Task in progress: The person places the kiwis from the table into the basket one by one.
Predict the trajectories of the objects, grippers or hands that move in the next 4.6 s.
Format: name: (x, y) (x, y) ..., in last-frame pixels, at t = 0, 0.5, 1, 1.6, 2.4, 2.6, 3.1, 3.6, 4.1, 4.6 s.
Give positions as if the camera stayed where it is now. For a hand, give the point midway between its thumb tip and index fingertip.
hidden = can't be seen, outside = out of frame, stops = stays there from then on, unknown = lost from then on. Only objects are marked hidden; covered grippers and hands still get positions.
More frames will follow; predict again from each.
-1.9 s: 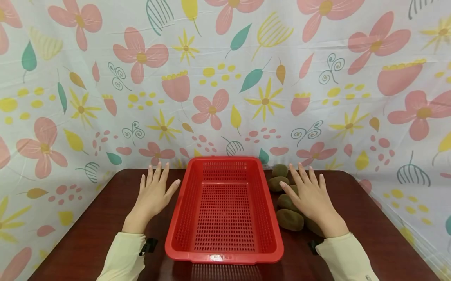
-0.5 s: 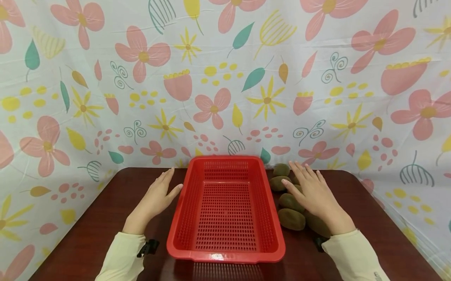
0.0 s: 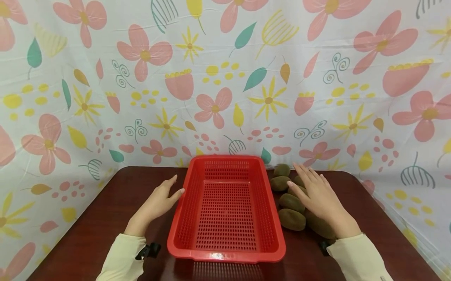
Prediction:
brown kiwi: (321, 226) (321, 226) (321, 226) (321, 226) (321, 226) (321, 226) (321, 226) (319, 224) (318, 221) (316, 214)
left hand: (187, 183) (187, 190) (189, 190) stops
right hand: (299, 174) (301, 178) (301, 181) (302, 185) (316, 200) (317, 208) (320, 220) (323, 221) (322, 219) (321, 213)

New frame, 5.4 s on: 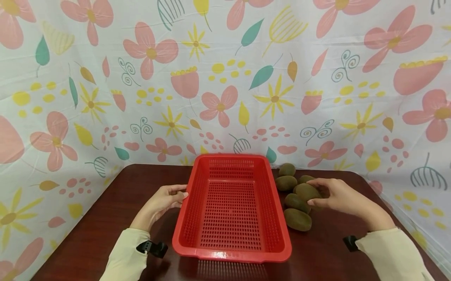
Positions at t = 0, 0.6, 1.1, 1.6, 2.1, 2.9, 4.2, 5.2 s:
brown kiwi: (308, 195) (296, 184) (278, 172) (256, 167) (234, 172) (212, 204) (207, 233) (208, 237)
right hand: (314, 194) (301, 182) (283, 170) (260, 165) (237, 172) (216, 205) (215, 236) (210, 232)

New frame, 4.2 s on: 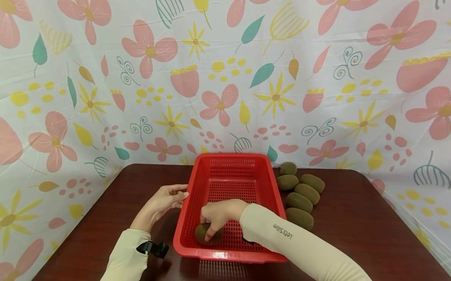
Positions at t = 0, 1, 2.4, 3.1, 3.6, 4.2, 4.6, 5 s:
right hand: (216, 236) (211, 232) (247, 178) (282, 182) (294, 192) (300, 210) (300, 216) (299, 218)

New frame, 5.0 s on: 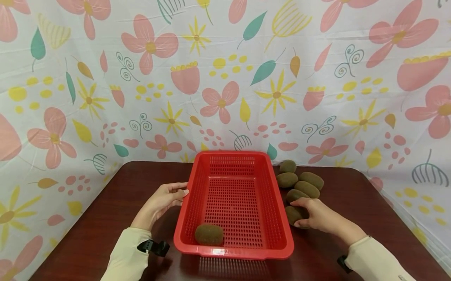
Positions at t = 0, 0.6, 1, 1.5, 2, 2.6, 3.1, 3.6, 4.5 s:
brown kiwi: (297, 216) (296, 214) (297, 206) (298, 194) (291, 179) (266, 169) (242, 169) (224, 179) (212, 211)
right hand: (299, 215) (297, 213) (300, 203) (302, 192) (296, 178) (270, 167) (244, 168) (225, 179) (214, 212)

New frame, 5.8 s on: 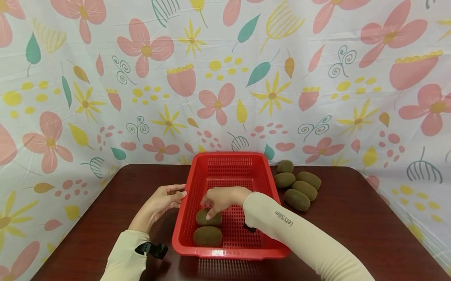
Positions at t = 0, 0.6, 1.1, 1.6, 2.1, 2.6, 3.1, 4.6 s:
right hand: (210, 212) (218, 193) (239, 175) (261, 170) (282, 175) (296, 184) (302, 192) (298, 199)

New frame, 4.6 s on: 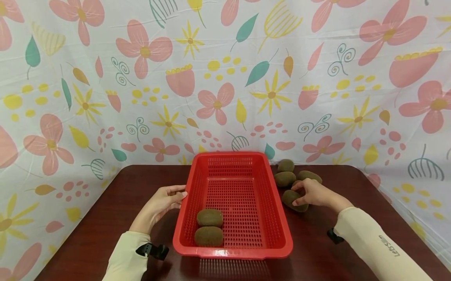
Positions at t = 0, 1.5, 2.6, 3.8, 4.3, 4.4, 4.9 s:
brown kiwi: (295, 201) (289, 174) (248, 161) (211, 187) (211, 198) (211, 198) (211, 202)
right hand: (299, 198) (295, 171) (252, 159) (213, 187) (214, 196) (214, 197) (214, 201)

